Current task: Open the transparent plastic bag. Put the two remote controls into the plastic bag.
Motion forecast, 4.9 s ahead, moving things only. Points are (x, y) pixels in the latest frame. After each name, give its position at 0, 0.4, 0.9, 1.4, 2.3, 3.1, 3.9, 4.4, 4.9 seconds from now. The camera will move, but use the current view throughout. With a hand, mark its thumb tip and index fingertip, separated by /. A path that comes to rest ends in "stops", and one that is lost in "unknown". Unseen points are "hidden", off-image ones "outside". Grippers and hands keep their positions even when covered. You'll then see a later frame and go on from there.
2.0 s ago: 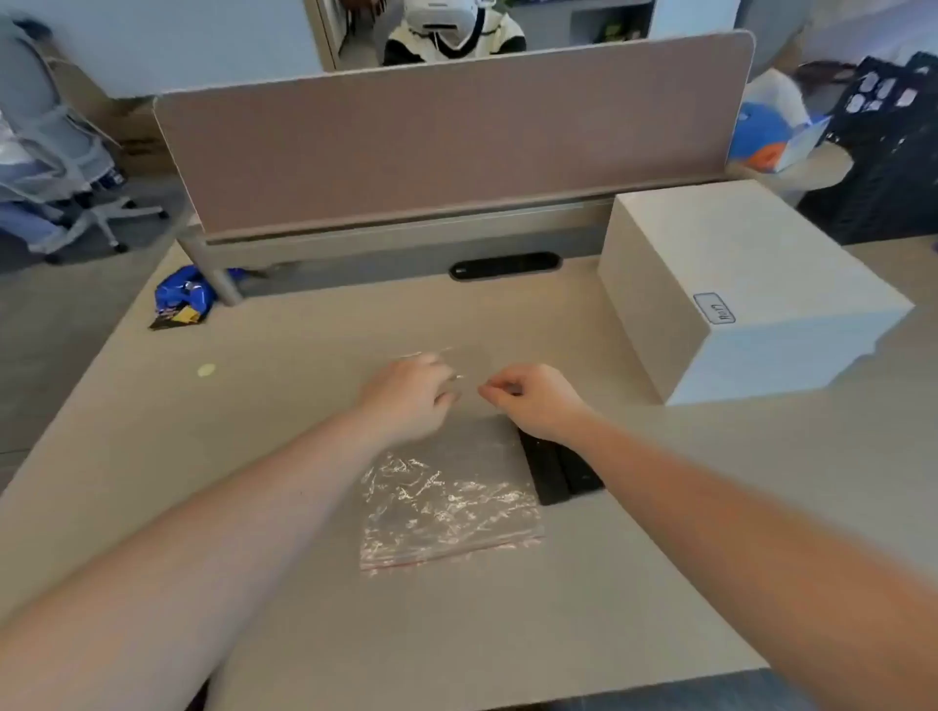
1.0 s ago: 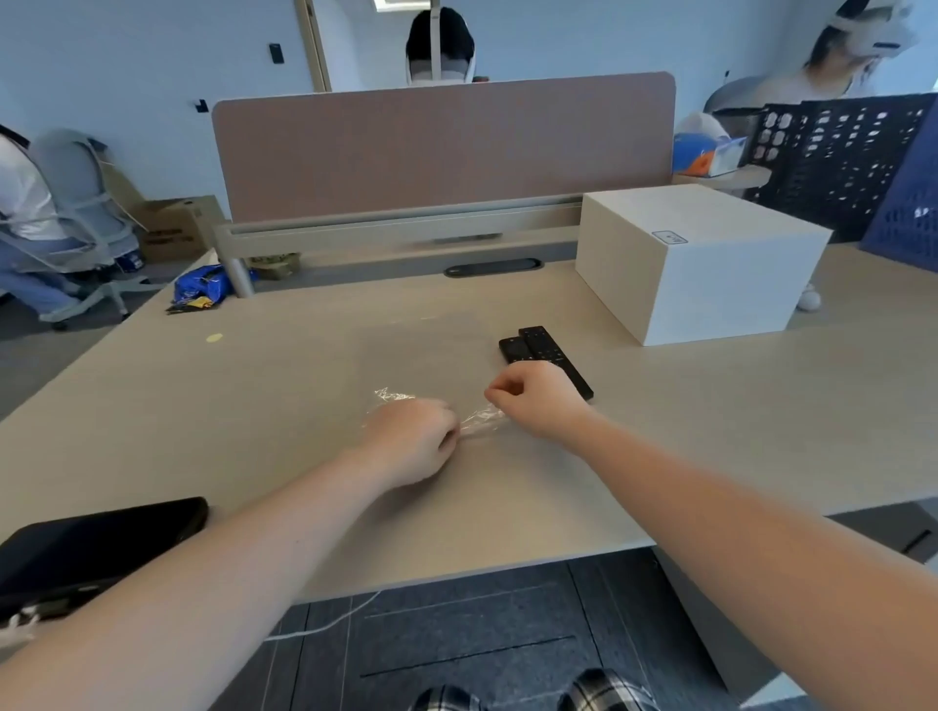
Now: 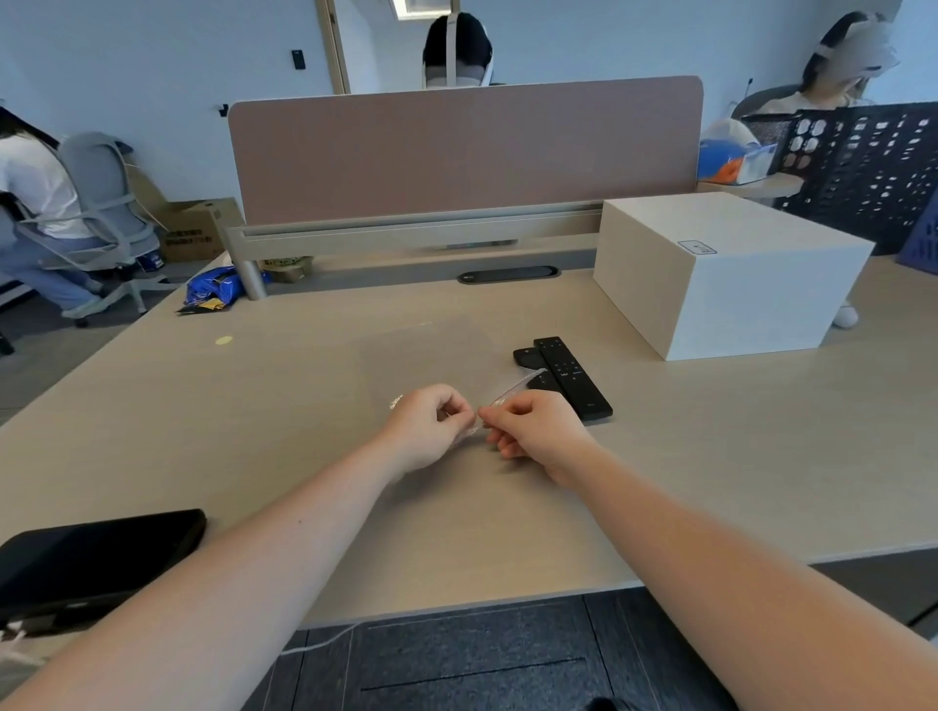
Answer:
transparent plastic zip bag: (440, 378) (441, 375) (456, 373) (458, 364) (445, 363) (450, 369) (453, 365) (452, 358) (449, 358)
shorter black remote control: (536, 371) (536, 371) (536, 371) (536, 371) (539, 376) (554, 361) (464, 428) (437, 380) (428, 366)
longer black remote control: (572, 378) (572, 378) (572, 378) (572, 378) (572, 378) (565, 335) (577, 374) stops
left hand: (472, 415)/(469, 424) (470, 411)/(470, 419) (476, 419)/(478, 430) (421, 330)/(418, 331) (411, 402)/(411, 409) (418, 404)/(415, 415) (404, 399)/(406, 407) (419, 399)/(418, 411) (419, 393)/(417, 402)
right hand: (477, 410)/(484, 425) (482, 416)/(489, 427) (488, 421)/(492, 429) (495, 426)/(497, 437) (536, 396)/(549, 394) (585, 356)/(591, 347) (492, 436)/(494, 430) (440, 413)/(460, 409) (446, 392)/(447, 393)

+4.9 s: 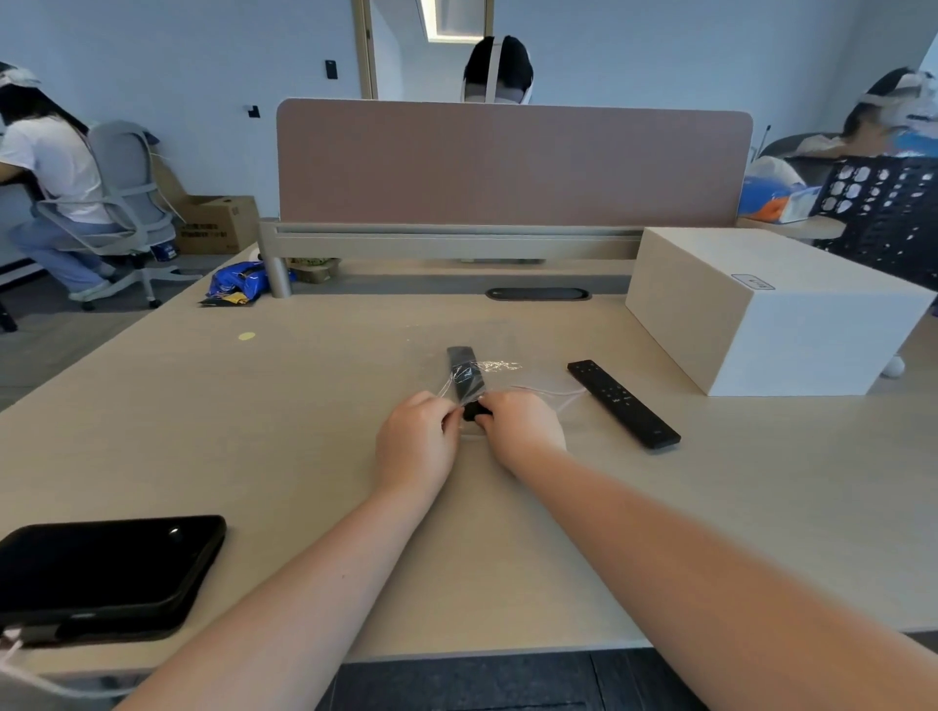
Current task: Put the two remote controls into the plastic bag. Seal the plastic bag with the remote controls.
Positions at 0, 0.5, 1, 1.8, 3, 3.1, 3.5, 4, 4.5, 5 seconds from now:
longer black remote control: (623, 403) (623, 403) (617, 398) (562, 435) (493, 372) stops
left hand: (458, 409)/(455, 418) (454, 413)/(455, 419) (458, 413)/(454, 424) (457, 411)/(450, 432) (458, 421)/(454, 436) (457, 420)/(453, 435) (459, 412)/(454, 416) (433, 440)/(434, 441) (511, 430)/(509, 432) (520, 424)/(516, 437)
right hand: (482, 410)/(481, 411) (502, 411)/(486, 410) (639, 422)/(642, 411) (581, 447)/(578, 452) (540, 414)/(518, 405) (537, 410)/(517, 402) (543, 407)/(536, 404) (582, 411)/(564, 406) (566, 442)/(560, 432) (560, 435)/(560, 435)

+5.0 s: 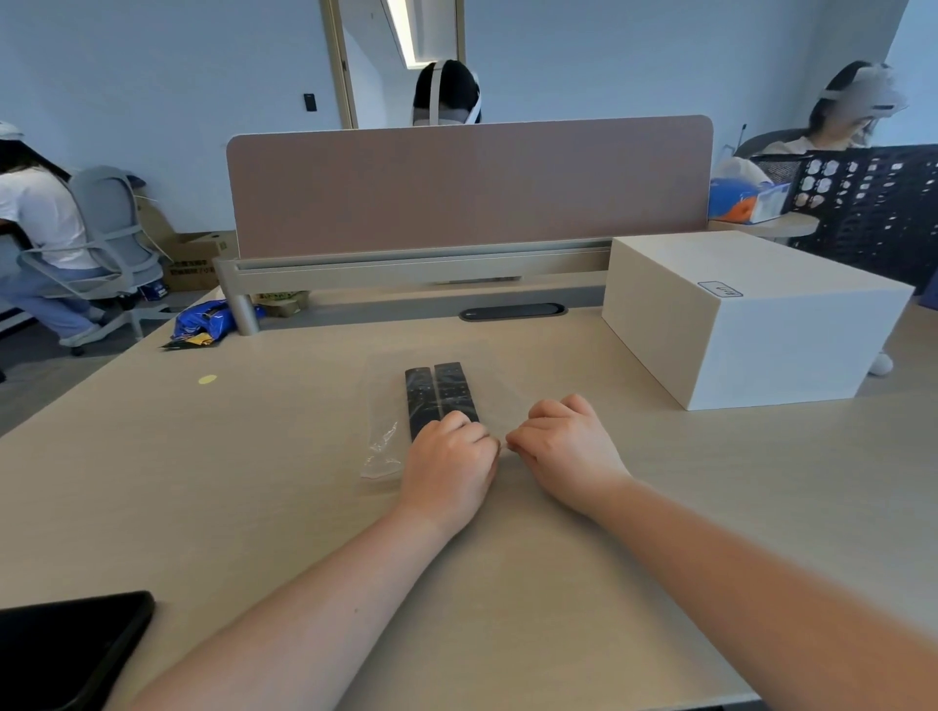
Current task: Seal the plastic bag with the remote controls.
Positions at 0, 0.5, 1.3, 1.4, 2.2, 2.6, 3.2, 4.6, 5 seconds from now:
left hand: (484, 458)/(480, 472) (484, 460)/(475, 477) (467, 459)/(464, 474) (455, 454)/(449, 472) (405, 464)/(398, 482) (402, 463)/(395, 482) (391, 462)/(390, 478) (385, 471)/(379, 486) (355, 393)/(357, 436)
right hand: (531, 465)/(529, 466) (530, 460)/(522, 466) (528, 458)/(519, 469) (541, 455)/(529, 467) (452, 465)/(447, 474) (454, 456)/(449, 472) (447, 461)/(449, 469) (562, 437)/(537, 425) (570, 391)/(548, 381)

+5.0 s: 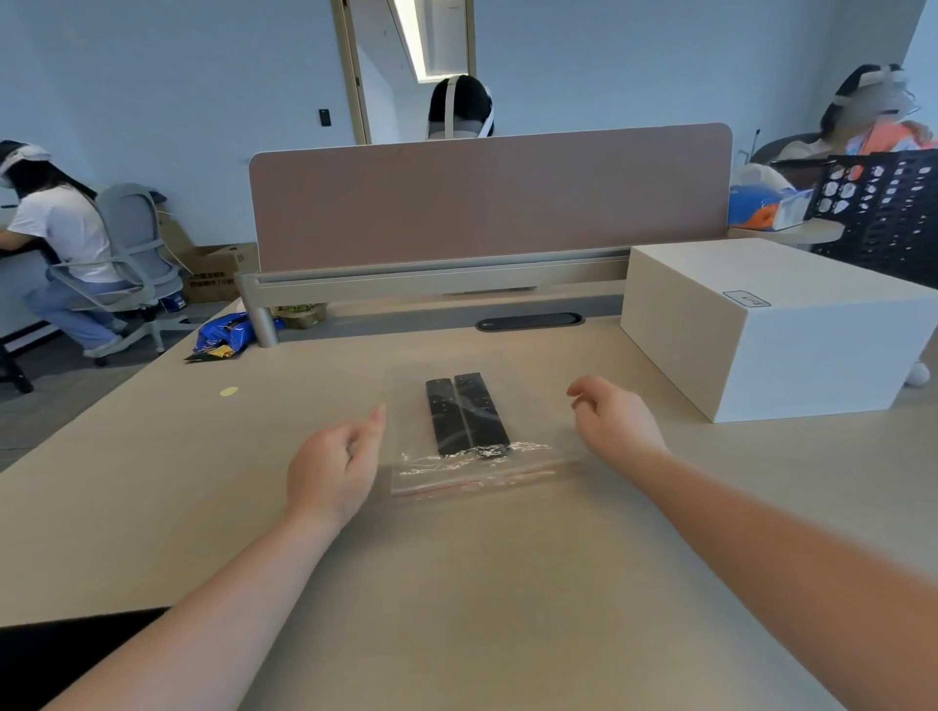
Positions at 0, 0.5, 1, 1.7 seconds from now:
transparent plastic zip bag: (472, 428) (484, 425) (567, 394) (582, 370)
shorter black remote control: (447, 416) (447, 416) (549, 382) (568, 363)
longer black remote control: (481, 413) (481, 413) (582, 379) (597, 360)
left hand: (378, 408)/(379, 450) (415, 411)/(403, 397) (504, 376)/(499, 369) (533, 360)/(520, 353)
right hand: (592, 404)/(570, 393) (547, 398)/(528, 373) (641, 376)/(625, 368) (650, 366)/(642, 358)

